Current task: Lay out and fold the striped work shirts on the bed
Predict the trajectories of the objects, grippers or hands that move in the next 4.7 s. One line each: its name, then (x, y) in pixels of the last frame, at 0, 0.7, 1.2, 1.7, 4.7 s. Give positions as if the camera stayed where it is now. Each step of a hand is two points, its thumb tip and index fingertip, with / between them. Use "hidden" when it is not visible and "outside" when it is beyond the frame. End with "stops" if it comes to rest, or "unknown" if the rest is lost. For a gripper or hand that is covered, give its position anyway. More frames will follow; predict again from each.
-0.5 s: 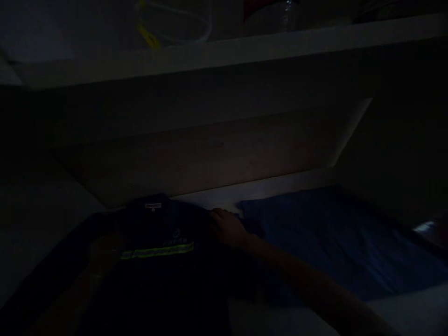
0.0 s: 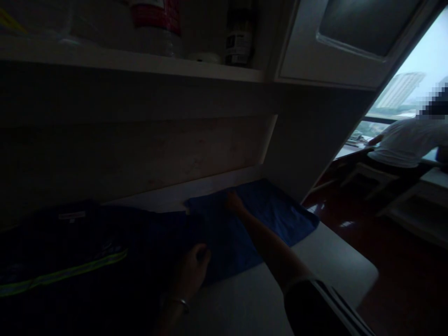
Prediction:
blue work shirt with neon stripe: (249, 227) (255, 224) (264, 233) (262, 236) (286, 312)
left hand: (205, 249)/(204, 247) (198, 242)/(198, 240) (224, 256)/(218, 251) unknown
right hand: (228, 200)/(227, 191) (229, 192)/(226, 191) (265, 222)/(262, 223) (271, 213)/(271, 208) (300, 230)/(292, 216)

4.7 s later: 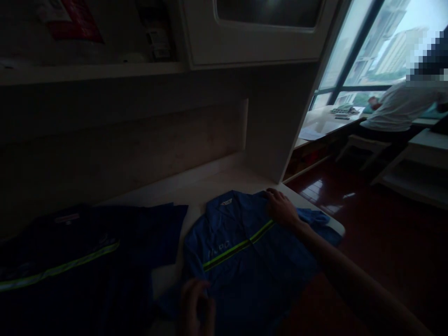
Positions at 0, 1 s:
left hand: (212, 298)/(212, 284) (197, 250)/(194, 242)
right hand: (271, 205)/(265, 194) (258, 202)/(255, 197)

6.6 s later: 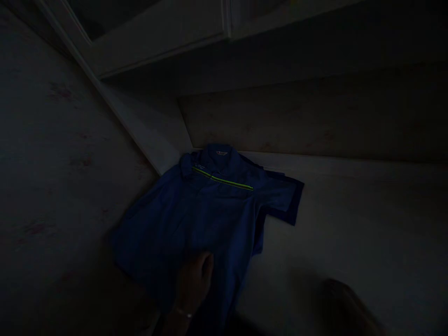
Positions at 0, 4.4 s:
blue work shirt with neon stripe: (199, 229) (304, 222)
left hand: (208, 258)/(210, 259) (241, 177)/(239, 178)
right hand: (328, 302)/(320, 285) (373, 186)/(370, 189)

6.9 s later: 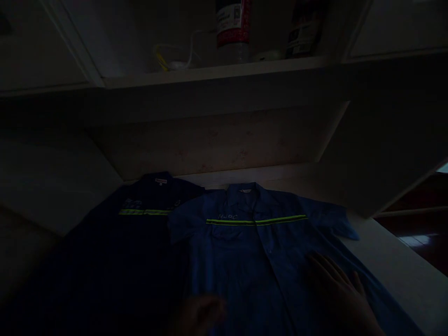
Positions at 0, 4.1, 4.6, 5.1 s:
blue work shirt with neon stripe: (270, 266) (268, 247) (266, 249) (272, 250)
left hand: (210, 295)/(218, 292) (211, 229)/(222, 226) (211, 228)/(222, 225) (217, 228)/(223, 224)
right hand: (314, 278)/(306, 259) (359, 218)/(358, 225) (342, 227)/(347, 240) (330, 211)/(328, 210)

